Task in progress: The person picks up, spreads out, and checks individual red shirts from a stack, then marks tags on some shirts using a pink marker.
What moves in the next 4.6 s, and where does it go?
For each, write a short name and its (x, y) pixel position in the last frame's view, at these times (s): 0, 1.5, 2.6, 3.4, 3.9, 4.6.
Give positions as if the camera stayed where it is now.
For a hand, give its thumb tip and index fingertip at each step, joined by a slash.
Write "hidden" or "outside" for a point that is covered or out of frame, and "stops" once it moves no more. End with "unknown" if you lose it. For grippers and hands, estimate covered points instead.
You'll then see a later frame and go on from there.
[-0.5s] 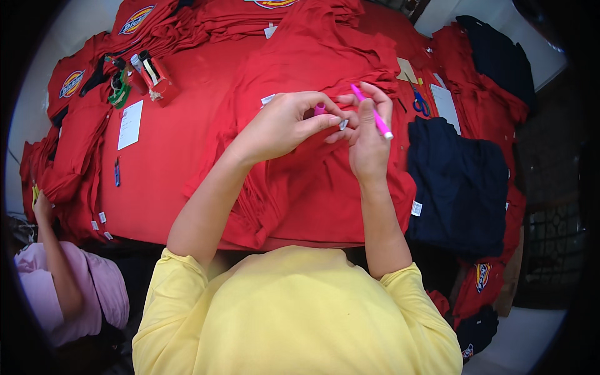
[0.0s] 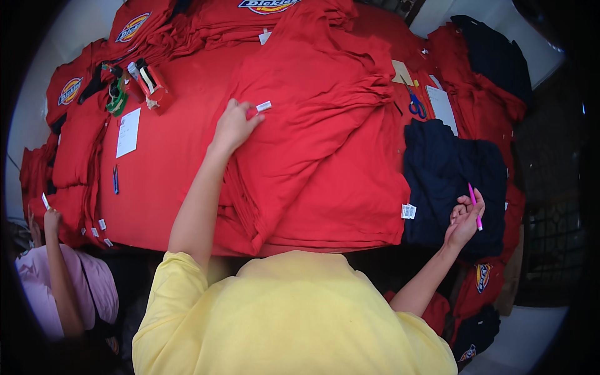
pink marker: (475, 206) (349, 175) (437, 209) (398, 181) (324, 178) (429, 202)
pink marker cap: hidden (243, 125) hidden hidden (288, 203) (269, 184)
stack of red sleeveless shirts with white tags: (305, 141) (298, 137) (301, 142) (294, 144) (295, 139) (302, 153)
left hand: (255, 113)/(250, 108) (255, 123)/(246, 119) (244, 142)/(237, 135) (261, 166)/(254, 163) (296, 201)/(289, 189) (270, 171)/(266, 167)
right hand: (482, 200)/(474, 187) (337, 180)/(343, 166) (436, 217)/(428, 202) (384, 187)/(381, 175) (307, 186)/(309, 172) (435, 197)/(417, 190)

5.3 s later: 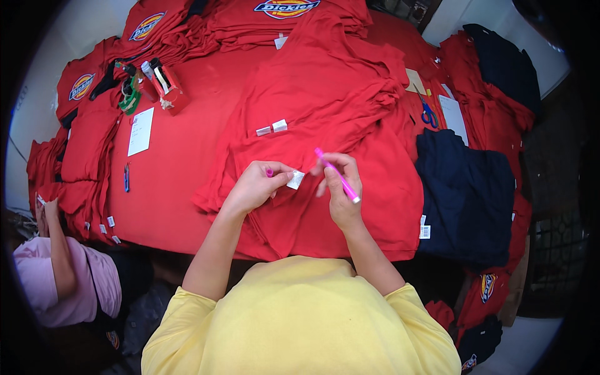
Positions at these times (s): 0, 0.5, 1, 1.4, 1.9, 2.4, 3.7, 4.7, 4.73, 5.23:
pink marker: (337, 175) (460, 223) (423, 222) (392, 212) (352, 185) (208, 83) (201, 90) stops
pink marker cap: (269, 172) (319, 186) (370, 199) (365, 209) hidden hidden hidden hidden hidden hidden
stack of red sleeveless shirts with white tags: (309, 150) (328, 141) stops
bundle of red shirts: (441, 314) (441, 314) (441, 314) (441, 314) (441, 314) (441, 314) (529, 291) (301, 156) (296, 156) (282, 160)
left hand: (292, 175)/(296, 176) (271, 161)/(264, 145) (376, 216)/(388, 185) (366, 217)/(379, 185) (326, 181)/(330, 179) (201, 102)/(199, 88) (434, 330)/(442, 313) (311, 177)/(287, 150) (336, 179)/(309, 150) (340, 136)/(322, 126)
right hand: (320, 169)/(319, 157) (467, 219)/(463, 203) (421, 217)/(412, 208) (378, 205)/(376, 204) (379, 212)/(374, 206) (421, 302)/(420, 301) (517, 348)/(530, 325) (387, 121)/(397, 116) (380, 120)/(390, 115) (369, 111)/(358, 101)

